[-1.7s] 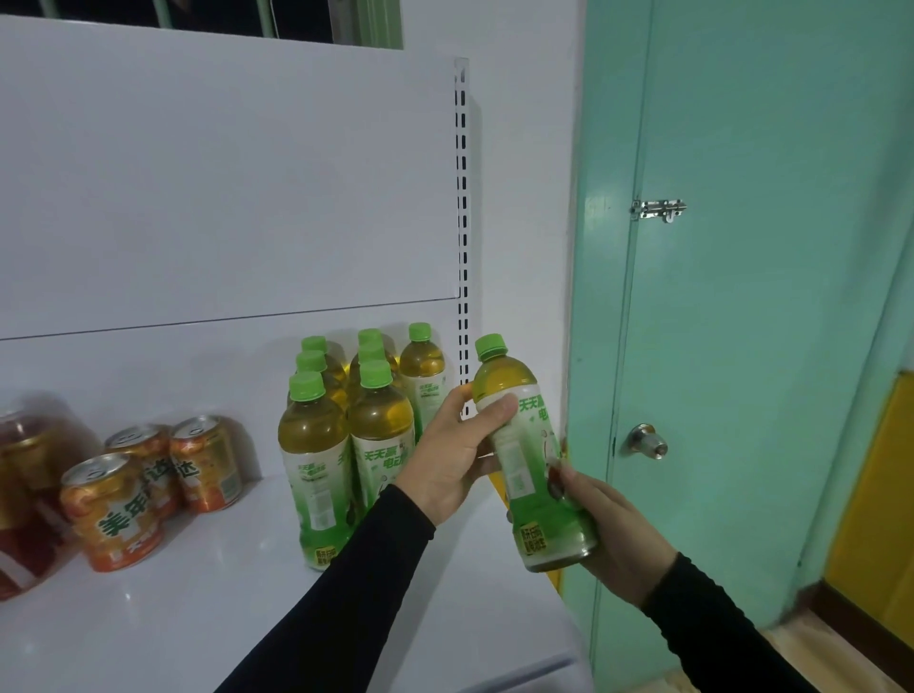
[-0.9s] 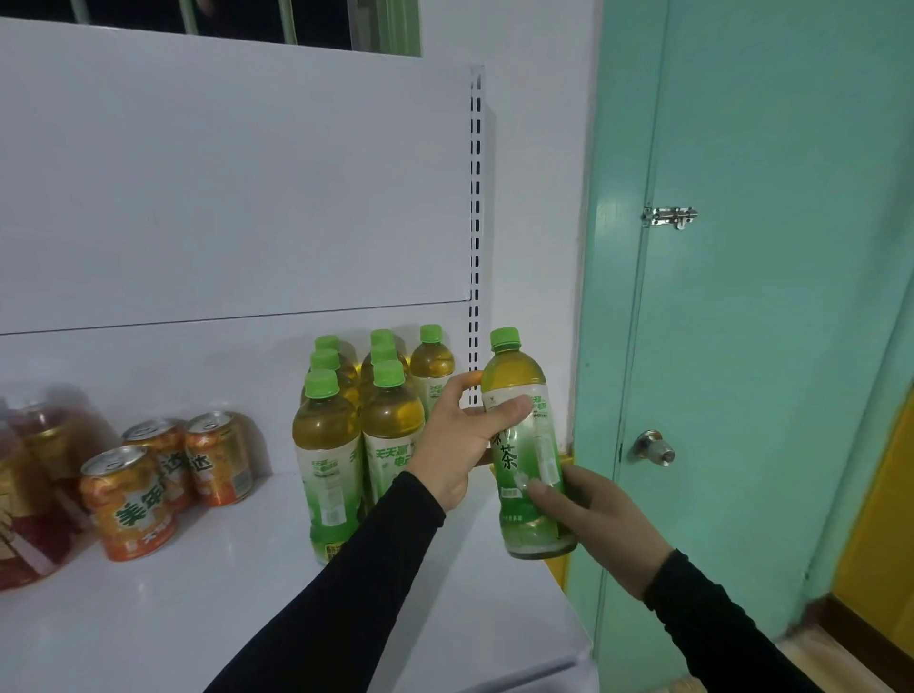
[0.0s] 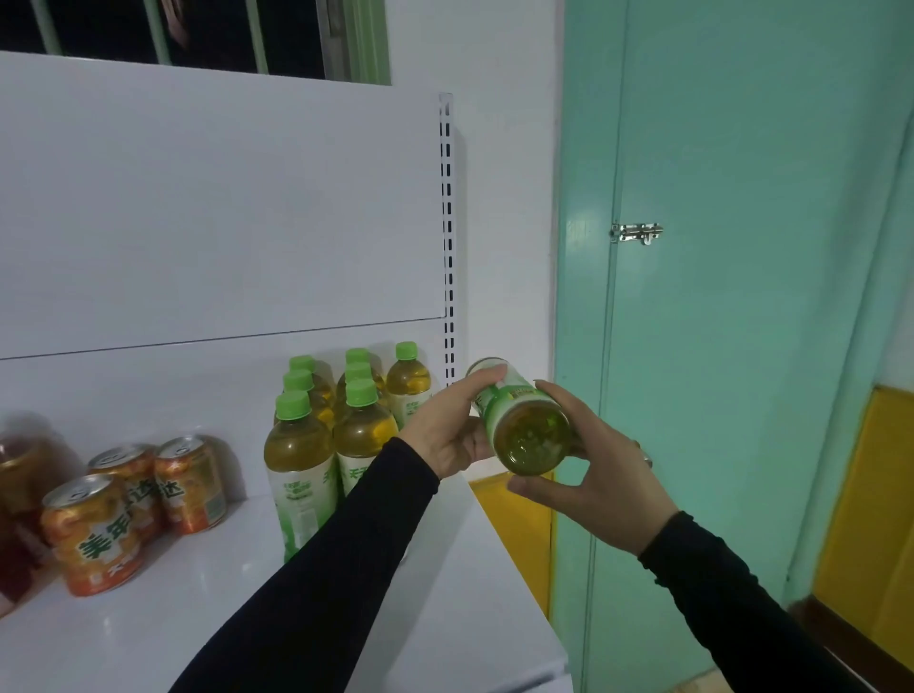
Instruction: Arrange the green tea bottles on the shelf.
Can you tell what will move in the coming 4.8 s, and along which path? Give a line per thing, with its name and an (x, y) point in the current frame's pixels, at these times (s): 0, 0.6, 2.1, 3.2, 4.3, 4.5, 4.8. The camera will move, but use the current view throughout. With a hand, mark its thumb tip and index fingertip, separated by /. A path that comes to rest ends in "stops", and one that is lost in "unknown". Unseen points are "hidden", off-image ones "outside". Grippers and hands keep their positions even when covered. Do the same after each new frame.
green tea bottle with green cap: (520, 421) (516, 426) (490, 431) (418, 438) (410, 440) stops
left hand: (513, 376)/(511, 393) (513, 382)/(512, 398) (517, 377)/(527, 340) (429, 365)/(427, 346) (321, 317)/(319, 324) (290, 337)/(287, 330) (307, 370)/(301, 365)
right hand: (511, 489)/(530, 386) (519, 481)/(529, 391) (474, 487)/(485, 445) (419, 569)/(437, 508) (415, 389)/(419, 375) (371, 347)/(377, 327) (335, 351)/(342, 330)

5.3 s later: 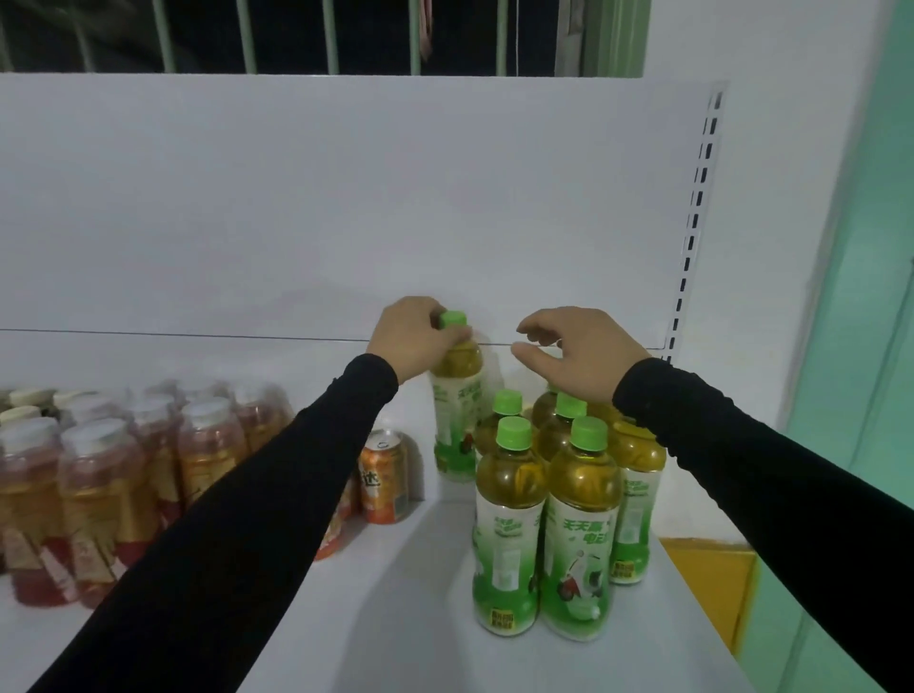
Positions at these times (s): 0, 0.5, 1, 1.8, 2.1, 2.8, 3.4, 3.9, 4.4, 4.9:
green tea bottle with green cap: (457, 396) (388, 352) (364, 425) (360, 513) (373, 520) (365, 532) (369, 525) (373, 512) (385, 490) (380, 488)
left hand: (469, 323)/(442, 337) (396, 216)/(375, 254) (354, 288)/(362, 304) (370, 437)/(354, 421) (361, 454)/(351, 428) (365, 465)/(356, 445) (356, 458)/(353, 441) (373, 453)/(356, 419) (336, 409)/(351, 398) (409, 470)/(351, 398)
right hand: (514, 342)/(518, 329) (391, 360)/(426, 315) (381, 471)/(385, 425) (373, 577)/(378, 530) (403, 562)/(372, 552) (396, 581)/(371, 562) (398, 560)/(375, 548) (405, 552)/(373, 552) (416, 538)/(387, 525) (409, 537)/(383, 525)

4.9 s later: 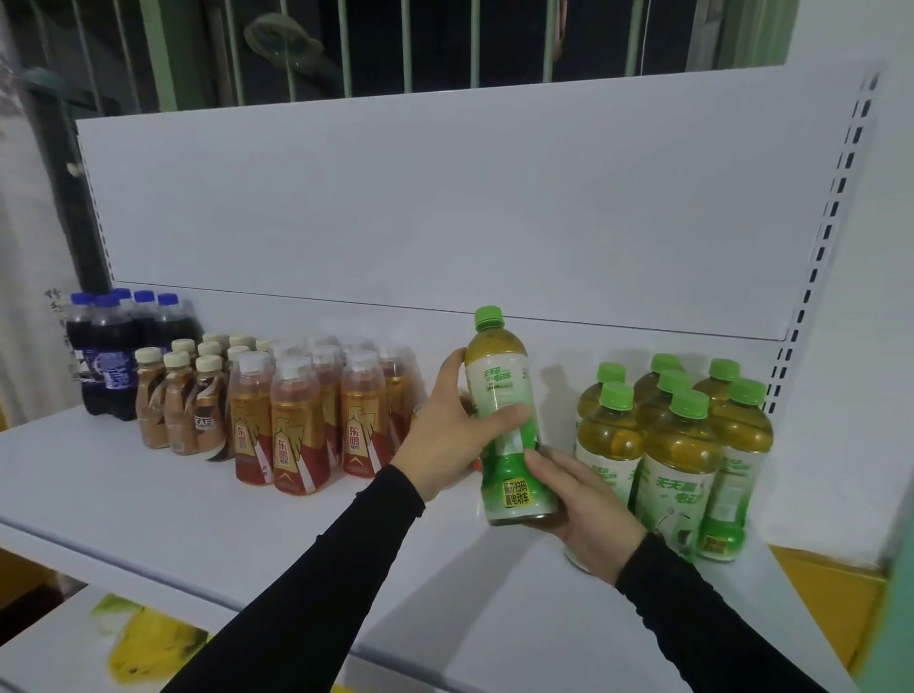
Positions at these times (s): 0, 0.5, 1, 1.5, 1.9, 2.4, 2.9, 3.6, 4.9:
green tea bottle with green cap: (504, 417) (494, 407) (500, 415) (506, 407) (503, 438) (493, 426) (529, 363) (597, 382) (599, 384)
green tea bottle with green cap: (654, 387) (654, 387) (654, 387) (654, 387) (654, 387) (654, 387) (654, 387) (654, 387) (667, 355)
left hand: (527, 410)/(480, 352) (483, 357)/(487, 380) (486, 364)/(496, 398) (520, 397)/(493, 328) (514, 459)/(505, 394) (513, 346)/(514, 318) (548, 294)/(542, 281) (613, 364)/(610, 349) (685, 299)/(674, 280)
right hand: (525, 457)/(501, 452) (488, 477)/(515, 373) (486, 480)/(508, 380) (486, 467)/(504, 431) (486, 487)/(510, 432) (468, 480)/(486, 428) (626, 328)/(640, 304) (667, 360)/(682, 348) (738, 348)/(746, 333)

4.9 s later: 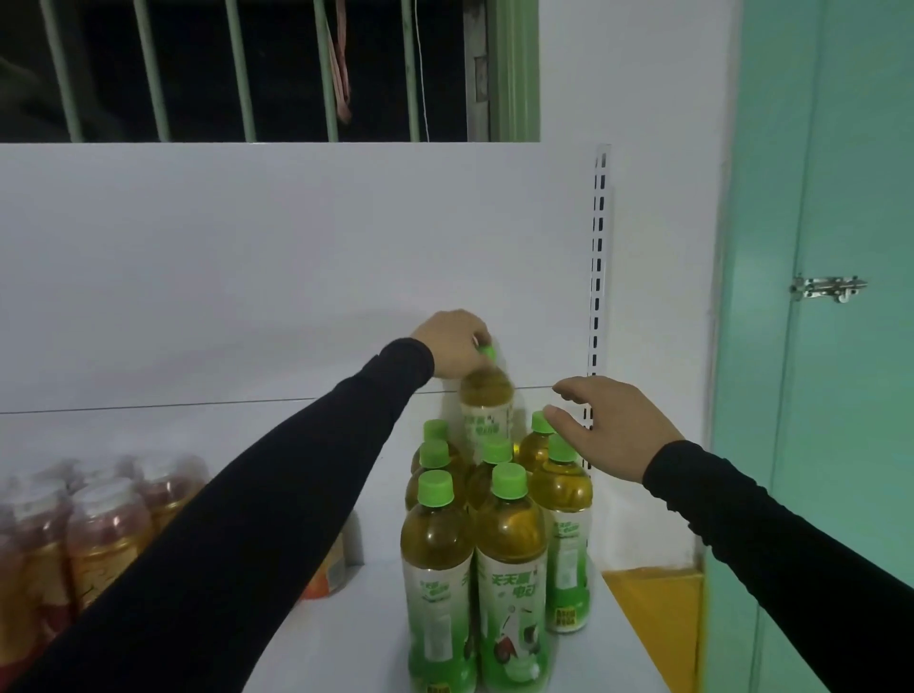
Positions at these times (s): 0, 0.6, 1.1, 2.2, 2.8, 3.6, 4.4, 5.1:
green tea bottle with green cap: (487, 421) (476, 324) (387, 403) (278, 656) (271, 649) (251, 622) (245, 617) (242, 568)
left hand: (496, 359)/(486, 338) (443, 215)/(441, 211) (346, 260)/(365, 272) (288, 538)/(288, 509) (271, 527)/(284, 518) (284, 526)/(248, 493) (297, 554)/(263, 511) (245, 463)/(284, 488)
right hand: (547, 406)/(553, 386) (493, 368)/(527, 316) (418, 443)/(421, 414) (312, 641)/(288, 653) (301, 671)/(281, 675) (284, 674)/(284, 634) (285, 649)/(272, 628) (214, 678)/(267, 494)

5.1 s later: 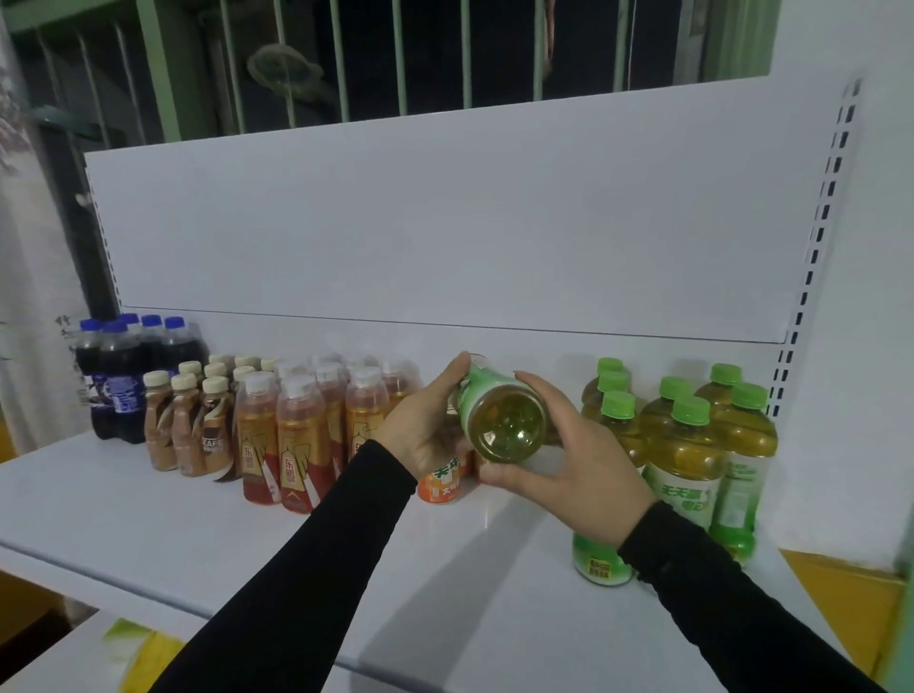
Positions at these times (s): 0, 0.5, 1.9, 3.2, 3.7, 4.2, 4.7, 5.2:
green tea bottle with green cap: (497, 412) (494, 418) (490, 414) (667, 354) (657, 392) stops
green tea bottle with green cap: (717, 396) (717, 396) (717, 396) (717, 396) (717, 396) (717, 396) (762, 417) (864, 391)
left hand: (476, 357)/(493, 385) (480, 359)/(483, 384) (509, 317)/(503, 299) (704, 293)/(689, 283) (679, 374)/(673, 364) (713, 359)/(709, 344) (774, 374)/(770, 359) (870, 289)/(866, 275)
right hand: (479, 474)/(506, 373) (482, 471)/(509, 379) (480, 454)/(484, 418) (685, 378)/(722, 372) (690, 370)/(717, 385) (727, 358)/(741, 356) (817, 408)/(826, 389) (819, 434)/(867, 401)

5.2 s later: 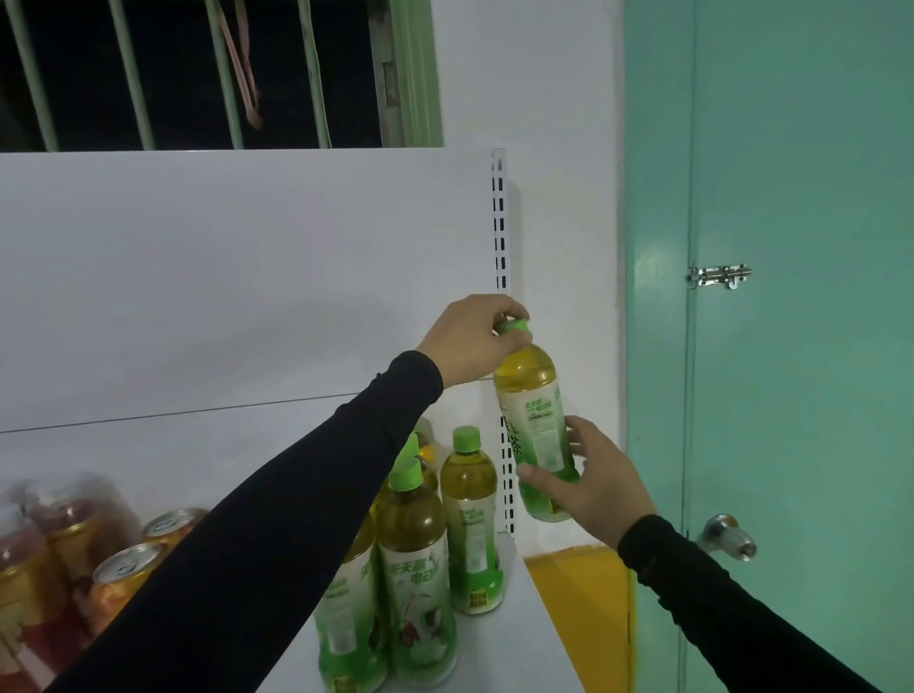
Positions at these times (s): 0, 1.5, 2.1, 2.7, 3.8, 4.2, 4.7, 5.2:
green tea bottle with green cap: (536, 421) (205, 604) (187, 602) (190, 595) (174, 587) (172, 572) (149, 562) (156, 567)
left hand: (526, 331)/(526, 318) (180, 529)/(199, 494) (161, 534)/(170, 502) (167, 520)/(166, 502) (169, 510)/(140, 492) (215, 542)/(145, 478) (155, 492)/(181, 500) (158, 494)/(191, 523)
right hand: (517, 466)/(552, 422) (203, 666)/(193, 651) (193, 664)/(199, 638) (198, 653)/(201, 628) (189, 652)/(192, 621) (176, 641)/(187, 603) outside/(164, 534) (110, 675)/(174, 510)

